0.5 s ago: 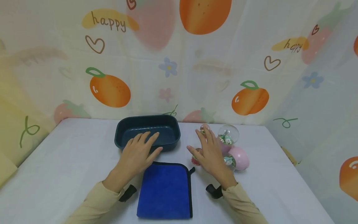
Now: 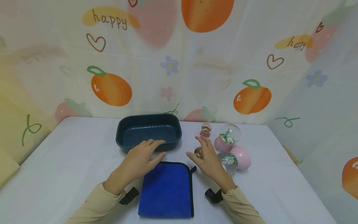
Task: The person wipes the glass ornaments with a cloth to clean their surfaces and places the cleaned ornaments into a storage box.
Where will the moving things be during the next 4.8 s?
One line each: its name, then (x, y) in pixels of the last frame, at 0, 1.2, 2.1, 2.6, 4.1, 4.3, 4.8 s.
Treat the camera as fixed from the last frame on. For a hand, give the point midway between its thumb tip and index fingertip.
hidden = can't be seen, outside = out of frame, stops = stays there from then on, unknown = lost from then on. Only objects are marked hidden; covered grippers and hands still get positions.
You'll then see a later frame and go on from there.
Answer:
blue cloth with black trim: (167, 190) (167, 189) (168, 190) (165, 181) (167, 159) (168, 157) (177, 158)
small snow globe with pink base: (199, 154) (198, 155) (197, 153) (199, 149) (187, 156) (189, 154) (190, 156)
left hand: (162, 148) (160, 165) (161, 169) (160, 159) (164, 144) (165, 143) (169, 149)
right hand: (188, 144) (192, 152) (191, 151) (193, 148) (182, 156) (182, 154) (183, 154)

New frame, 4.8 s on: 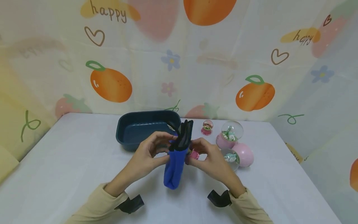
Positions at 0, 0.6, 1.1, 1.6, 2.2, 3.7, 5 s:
blue cloth with black trim: (178, 156) (171, 161) (173, 156) (178, 153) (173, 156) (171, 156) (171, 158)
right hand: (184, 151) (178, 156) (182, 151) (182, 151) (182, 152) (185, 154) (182, 155)

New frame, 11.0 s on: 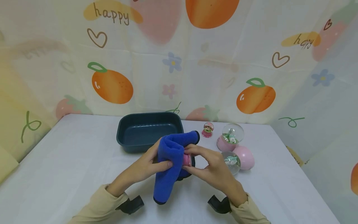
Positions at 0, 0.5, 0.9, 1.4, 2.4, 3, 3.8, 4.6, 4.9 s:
small snow globe with pink base: (186, 160) (187, 156) (184, 158) (184, 155) (184, 159) (188, 157) (189, 146) stops
right hand: (181, 160) (182, 156) (181, 159) (182, 154) (182, 160) (187, 158) (190, 145) (185, 148) (188, 147)

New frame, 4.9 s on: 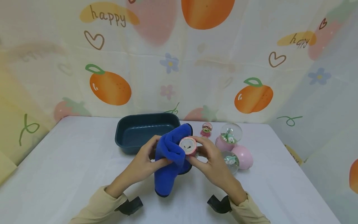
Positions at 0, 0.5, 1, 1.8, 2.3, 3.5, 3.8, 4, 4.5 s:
blue cloth with black trim: (172, 159) (169, 156) (167, 158) (166, 158) (163, 154) (166, 163) (168, 165) (166, 167) (167, 168)
small snow globe with pink base: (189, 146) (190, 153) (186, 158) (184, 158) (184, 154) (183, 162) (187, 160) stops
left hand: (168, 149) (166, 145) (166, 146) (165, 145) (159, 139) (167, 148) (171, 154) stops
right hand: (186, 147) (180, 153) (179, 158) (179, 159) (183, 156) (179, 160) stops

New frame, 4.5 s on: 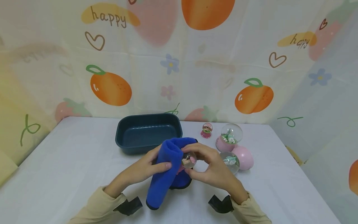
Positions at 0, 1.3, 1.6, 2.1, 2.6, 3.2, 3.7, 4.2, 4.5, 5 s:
blue cloth with black trim: (167, 169) (165, 168) (162, 167) (165, 168) (165, 167) (164, 169) (162, 167) (161, 166) (161, 164) (165, 172)
small snow globe with pink base: (187, 162) (185, 163) (180, 167) (184, 161) (185, 162) (183, 165) (181, 167) (179, 167) (182, 164) (194, 145)
left hand: (171, 152) (170, 154) (166, 149) (170, 152) (169, 151) (169, 151) (166, 148) (165, 148) (163, 146) (168, 159)
right hand: (181, 161) (179, 164) (178, 166) (179, 161) (180, 163) (181, 167) (182, 168) (181, 170) (184, 167) (192, 148)

